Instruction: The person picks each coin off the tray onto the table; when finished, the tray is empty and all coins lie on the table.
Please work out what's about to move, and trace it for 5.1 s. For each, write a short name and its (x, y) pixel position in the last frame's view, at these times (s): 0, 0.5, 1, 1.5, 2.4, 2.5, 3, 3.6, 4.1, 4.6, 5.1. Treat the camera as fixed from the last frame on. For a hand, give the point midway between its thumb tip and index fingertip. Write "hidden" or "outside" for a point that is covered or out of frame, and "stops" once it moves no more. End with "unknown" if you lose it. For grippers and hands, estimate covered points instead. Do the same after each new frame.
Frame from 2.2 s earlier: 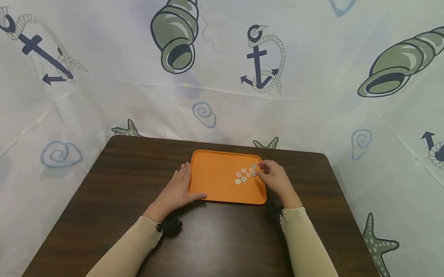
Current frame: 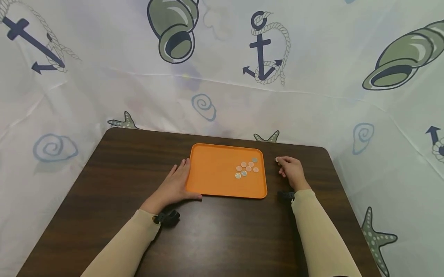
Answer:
copper coin: (255, 169) (255, 169) (255, 169) (255, 169) (256, 168) (255, 169) (257, 166) (280, 159) (279, 161) stops
right hand: (271, 160) (269, 160) (268, 160) (268, 161) (249, 169) (249, 169) (250, 169) (274, 156) stops

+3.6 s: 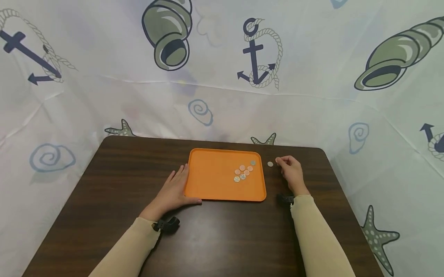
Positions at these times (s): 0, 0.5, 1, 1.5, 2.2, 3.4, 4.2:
copper coin: (250, 168) (250, 168) (250, 168) (250, 168) (250, 168) (250, 169) (284, 165)
right hand: (271, 158) (271, 162) (270, 163) (271, 161) (258, 162) (245, 171) (278, 164)

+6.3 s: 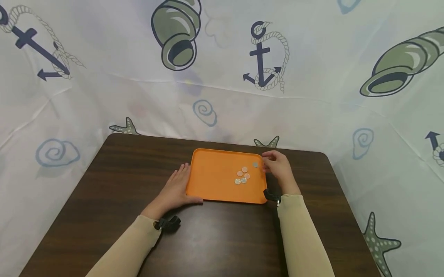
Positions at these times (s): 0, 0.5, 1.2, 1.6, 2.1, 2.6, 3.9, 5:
silver coin: (256, 165) (255, 165) (283, 162) (294, 167) (291, 168) stops
right hand: (257, 157) (248, 165) (274, 162) (287, 168) (285, 169) (284, 168) (242, 175) (249, 176)

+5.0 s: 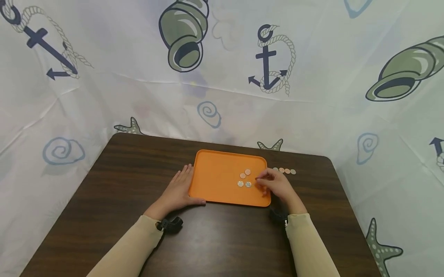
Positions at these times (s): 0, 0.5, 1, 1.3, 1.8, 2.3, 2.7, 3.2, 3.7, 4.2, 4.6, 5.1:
copper coin: (257, 179) (307, 170) (300, 173) stops
copper coin: (248, 172) (248, 172) (248, 172) (248, 172) (248, 172) (248, 172) (248, 172) (248, 172) (248, 173) (248, 173) (248, 176) (278, 176)
right hand: (252, 179) (299, 170) (293, 174) (292, 173) (294, 174) (295, 173) (293, 172) (252, 166) (241, 173) (243, 173) (244, 175) (270, 177)

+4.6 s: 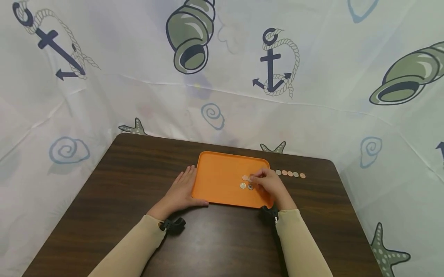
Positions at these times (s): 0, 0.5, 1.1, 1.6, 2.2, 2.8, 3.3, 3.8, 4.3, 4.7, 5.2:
copper coin: (251, 178) (281, 178) stops
silver coin: (243, 185) (243, 185) (243, 185) (243, 185) (243, 185) (243, 185) (243, 184) (249, 180) (292, 176) (288, 178) (286, 179)
right hand: (247, 177) (272, 180) (273, 179) (275, 178) (260, 177) (236, 185) (237, 185) (243, 178) (284, 174) (283, 177) (281, 178)

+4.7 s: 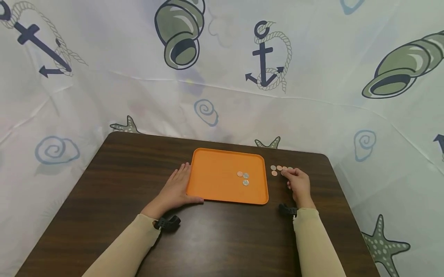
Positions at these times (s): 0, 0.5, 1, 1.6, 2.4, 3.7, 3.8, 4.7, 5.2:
silver coin: (246, 182) (246, 182) (246, 182) (247, 182) (249, 182) (288, 174) stops
right hand: (277, 172) (276, 173) (276, 174) (242, 181) (243, 183) (283, 174) stops

